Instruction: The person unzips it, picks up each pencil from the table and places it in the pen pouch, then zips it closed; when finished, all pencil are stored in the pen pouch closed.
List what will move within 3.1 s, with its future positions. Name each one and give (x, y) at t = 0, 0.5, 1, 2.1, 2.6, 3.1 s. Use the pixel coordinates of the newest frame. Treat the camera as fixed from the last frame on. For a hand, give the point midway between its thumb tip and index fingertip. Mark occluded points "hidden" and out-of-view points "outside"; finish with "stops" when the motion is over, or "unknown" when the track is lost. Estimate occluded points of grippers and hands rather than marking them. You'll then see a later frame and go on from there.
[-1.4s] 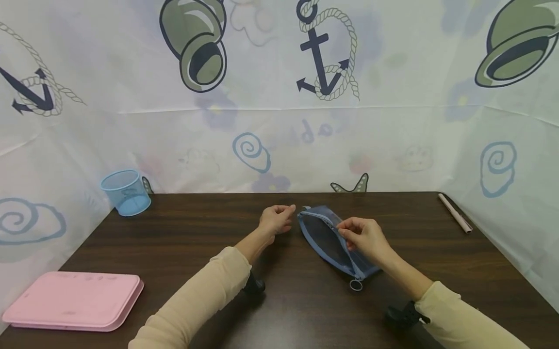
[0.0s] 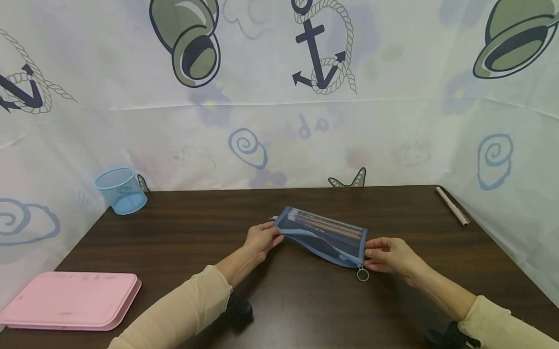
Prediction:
left hand: (271, 226) (270, 229) (263, 222) (346, 264) (346, 260) unknown

